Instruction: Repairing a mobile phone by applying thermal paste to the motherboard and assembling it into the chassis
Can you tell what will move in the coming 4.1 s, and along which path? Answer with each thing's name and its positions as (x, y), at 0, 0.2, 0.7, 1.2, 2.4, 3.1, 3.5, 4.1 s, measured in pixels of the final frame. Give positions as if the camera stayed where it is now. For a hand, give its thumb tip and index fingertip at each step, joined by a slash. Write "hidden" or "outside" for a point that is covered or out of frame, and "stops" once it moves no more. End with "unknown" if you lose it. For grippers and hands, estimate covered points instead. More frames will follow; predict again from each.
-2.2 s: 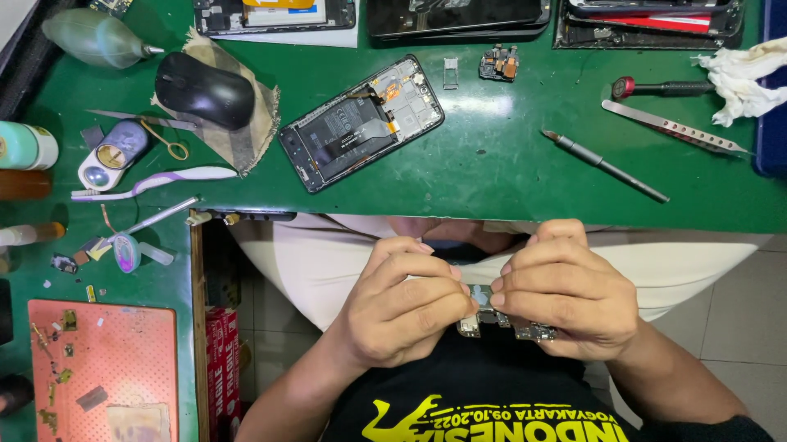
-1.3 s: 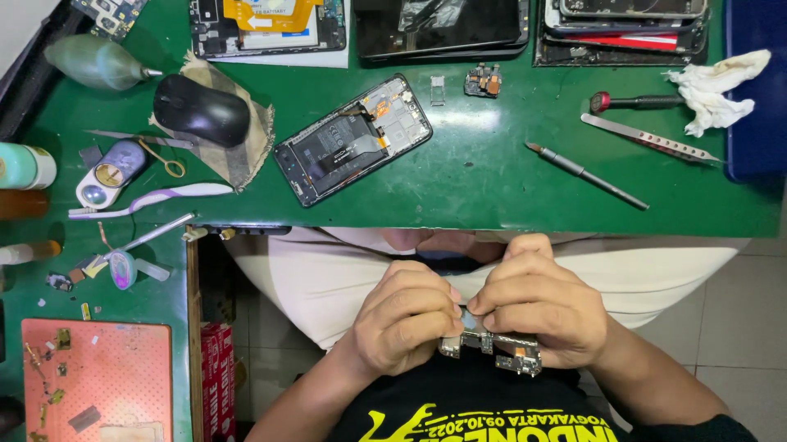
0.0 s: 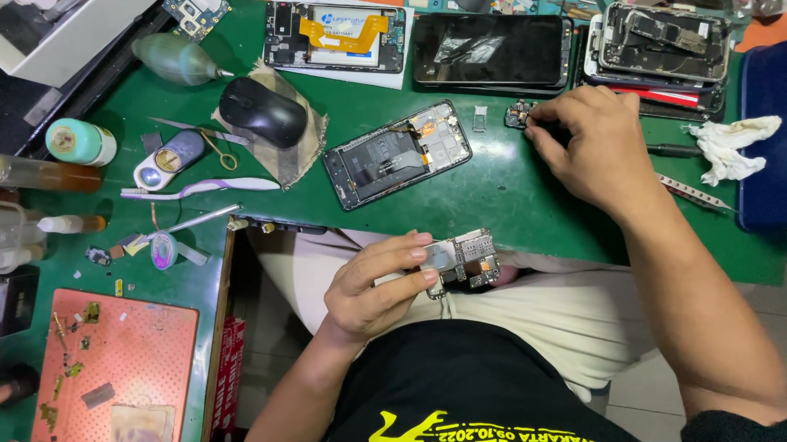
phone motherboard: (457, 262) (458, 257) (479, 248) (482, 285) (504, 246) (491, 210) stops
small black camera module: (532, 120) (540, 131) (540, 251) (510, 284) (511, 259) (519, 255) (493, 260) (492, 259)
left hand: (426, 274)/(431, 274) (431, 268)/(432, 269) (454, 265)/(455, 265) (478, 261)/(474, 217) (504, 274)/(507, 266) (487, 245)/(484, 220) (511, 301)/(527, 291) (489, 277)/(503, 266)
right hand: (530, 130)/(533, 121) (539, 141)/(549, 132) (550, 265)/(536, 244) (519, 294)/(513, 279) (517, 265)/(510, 250) (523, 265)/(521, 249) (497, 269)/(486, 259) (500, 267)/(490, 267)

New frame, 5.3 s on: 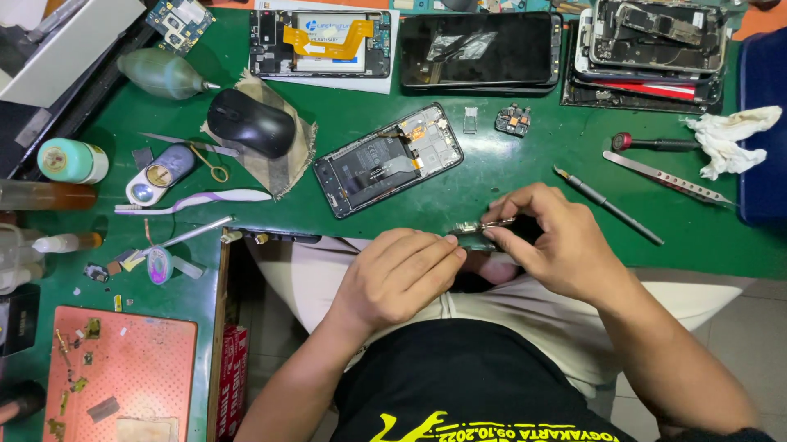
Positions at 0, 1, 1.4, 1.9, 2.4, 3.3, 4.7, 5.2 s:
phone motherboard: (482, 226) (524, 267) (523, 274) (524, 280) (527, 294) (511, 267) (536, 294) (554, 231)
small black camera module: hidden (520, 269) (516, 278) (516, 284) (519, 294) (508, 259) hidden hidden
left hand: (460, 261)/(463, 258) (504, 293)/(511, 285) (498, 303)/(512, 296) (504, 309)/(511, 297) (493, 308)/(482, 266) (482, 280)/(479, 252) (490, 293)/(468, 261) (402, 208)/(377, 176)
right hand: (491, 232)/(505, 214) (505, 285)/(502, 272) (512, 292)/(509, 280) (516, 298)/(512, 281) (520, 305)/(519, 291) (522, 290)/(524, 247) (520, 267)/(511, 245) (574, 247)/(587, 233)

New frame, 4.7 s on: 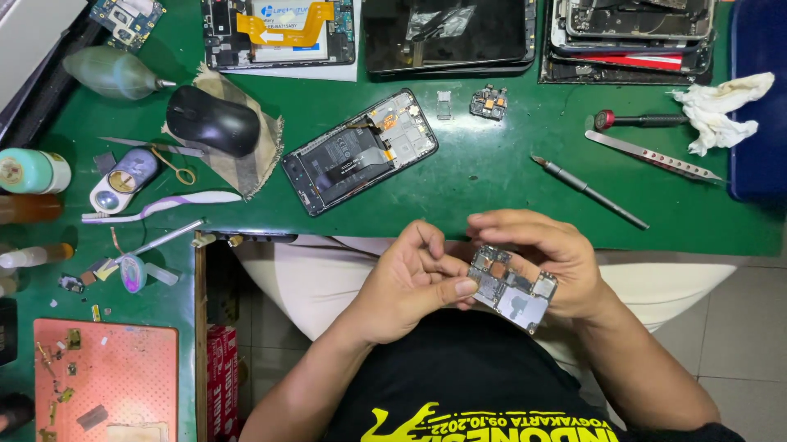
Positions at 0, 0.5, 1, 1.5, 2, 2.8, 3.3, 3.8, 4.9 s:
phone motherboard: (512, 287) (533, 216) (528, 184) (541, 176) (497, 270) (466, 305) (465, 306) (461, 303) (468, 276)
open blue phone chassis with black battery: (360, 151) (360, 151) (369, 146) (385, 181) (472, 345) (465, 348) (464, 347) (461, 344) (460, 308)
left hand: (468, 286)/(445, 254) (368, 205)/(340, 172) (373, 196)/(345, 102) (401, 243)/(373, 158) (433, 347)/(459, 298) (427, 318)/(440, 328) (432, 310)/(418, 331) (436, 309)/(416, 332) (490, 369)/(439, 248)
right hand: (496, 259)/(487, 236) (555, 234)/(568, 219) (558, 211)/(570, 190) (576, 202)/(585, 182) (540, 282)/(548, 255) (502, 317)/(497, 299) (496, 304)/(488, 290) (499, 370)/(496, 365) (490, 295)/(500, 266)

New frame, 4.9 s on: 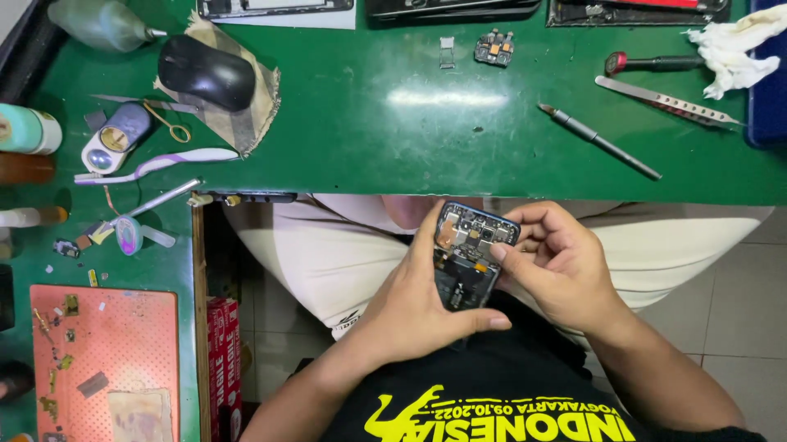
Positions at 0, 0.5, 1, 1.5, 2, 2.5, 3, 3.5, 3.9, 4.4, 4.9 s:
phone motherboard: (475, 235) (495, 147) (497, 136) stops
open blue phone chassis with black battery: (466, 270) (444, 150) stops
red-capped precision screwdriver: (664, 63) (664, 63) (662, 46) (640, 123) (685, 100) (639, 135) (641, 106) (680, 161) (666, 156) (648, 156) (634, 141)
perforated metal tweezers: (668, 102) (668, 102) (644, 96) (643, 102) (688, 72) (688, 82) stops
metal craft knife: (599, 141) (599, 141) (599, 141) (618, 115) (672, 87) (660, 93) stops
crumpled white cloth: (735, 54) (735, 54) outside (709, 89) (740, 67) (728, 76) stops
left hand: (500, 318)/(445, 201) (453, 196)/(489, 88) (452, 197)/(476, 60) (548, 60)/(534, 56) (564, 32)/(547, 36) (490, 139)/(493, 146) (498, 151)/(512, 162) (509, 156)/(516, 169) (511, 159)/(516, 172) (505, 157)/(510, 167) (513, 152)/(534, 140)
right hand: (498, 251)/(507, 221) (654, 110)/(649, 91) (669, 58)/(663, 46) (648, 117)/(646, 109) (696, 109)/(701, 83) (628, 135)/(643, 121) (631, 118)/(725, 58) (641, 167)/outside (622, 169)/outside (607, 168)/(764, 138) (602, 157)/(750, 107)

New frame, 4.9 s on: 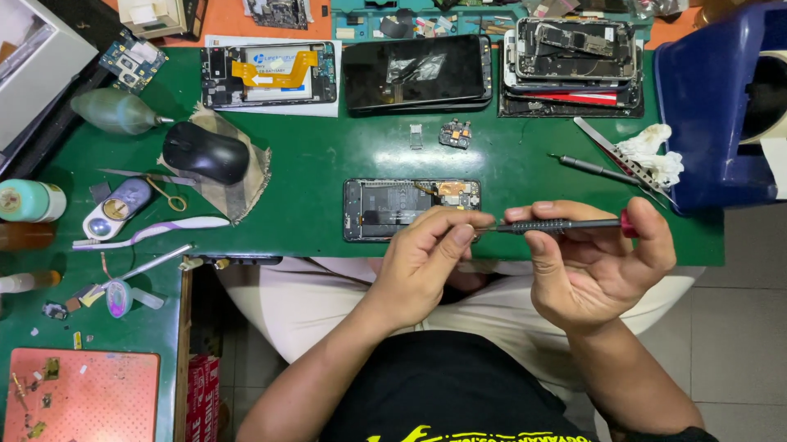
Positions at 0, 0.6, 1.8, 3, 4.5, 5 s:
red-capped precision screwdriver: (561, 225) (521, 199) (498, 202) (499, 198) (569, 189) (569, 189)
left hand: (466, 230)/(485, 218) (448, 221)/(457, 186) (443, 221)/(452, 185) (459, 245)/(453, 187) (408, 251)/(402, 175) (402, 252)/(405, 174)
right hand: (538, 236)/(631, 211) (506, 212)/(545, 181) (487, 215)/(502, 184) (484, 204)/(500, 182) (461, 253)/(457, 226) (468, 257)/(470, 221)

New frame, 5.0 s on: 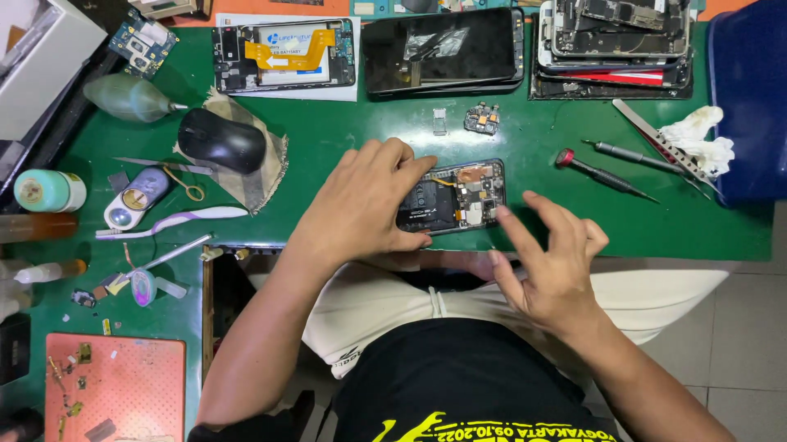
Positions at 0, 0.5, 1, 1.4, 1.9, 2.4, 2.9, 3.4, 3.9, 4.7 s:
phone motherboard: (478, 195) (479, 215) (453, 317) (456, 327) (458, 339) (460, 344) (460, 344) stops
open blue phone chassis with black battery: (434, 201) (458, 252) (455, 354) (457, 363) (459, 367) (459, 371) (459, 370) (460, 361) stops
left hand: (426, 242)/(430, 161) (472, 314)/(427, 232) (429, 331)/(440, 321) (433, 357)/(435, 344) (436, 372)/(437, 351) (439, 380)/(439, 352) (445, 381)/(439, 352) (478, 360)/(440, 323) (479, 364)/(442, 325) (449, 363)/(442, 323)
right hand: (496, 248)/(500, 211) (526, 282)/(522, 236) (497, 341)/(483, 322) (497, 350)/(485, 332) (497, 358)/(488, 337) (496, 361)/(489, 342) (495, 360)/(488, 346) (494, 363)/(486, 341) (494, 364)/(490, 346) (497, 368)/(489, 332)

